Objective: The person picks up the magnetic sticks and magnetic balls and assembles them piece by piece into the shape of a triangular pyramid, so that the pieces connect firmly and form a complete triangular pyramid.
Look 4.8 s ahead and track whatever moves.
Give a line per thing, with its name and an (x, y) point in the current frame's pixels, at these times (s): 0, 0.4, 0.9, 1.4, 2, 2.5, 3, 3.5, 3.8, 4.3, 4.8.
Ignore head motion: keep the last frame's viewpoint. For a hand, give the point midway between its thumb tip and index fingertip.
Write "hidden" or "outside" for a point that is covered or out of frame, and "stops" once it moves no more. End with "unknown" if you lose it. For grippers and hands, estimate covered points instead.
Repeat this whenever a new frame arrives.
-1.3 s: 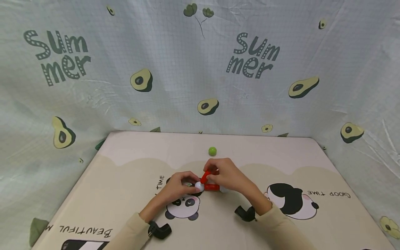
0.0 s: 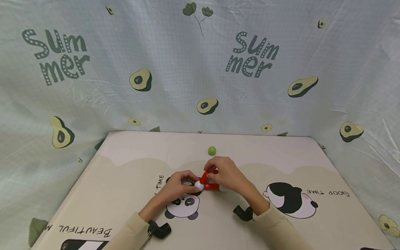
green magnetic ball: (212, 151) (212, 151) (212, 151) (212, 151) (212, 151) (213, 151) (213, 151) (218, 148) (221, 149) (223, 151) (224, 155)
right hand: (203, 173) (205, 171) (217, 157) (216, 147) (207, 148) (208, 152) (209, 153) (212, 149) (215, 149) (217, 150) (218, 154)

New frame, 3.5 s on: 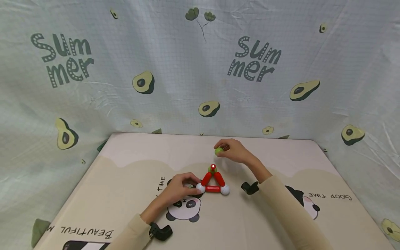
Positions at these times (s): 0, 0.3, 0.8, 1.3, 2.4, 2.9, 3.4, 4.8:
green magnetic ball: (219, 151) (222, 152) (224, 154) (224, 158) (223, 163) (216, 166) (214, 167) (212, 171)
right hand: (213, 151) (216, 152) (218, 153) (219, 157) (218, 162) (212, 165) (211, 166) (208, 171)

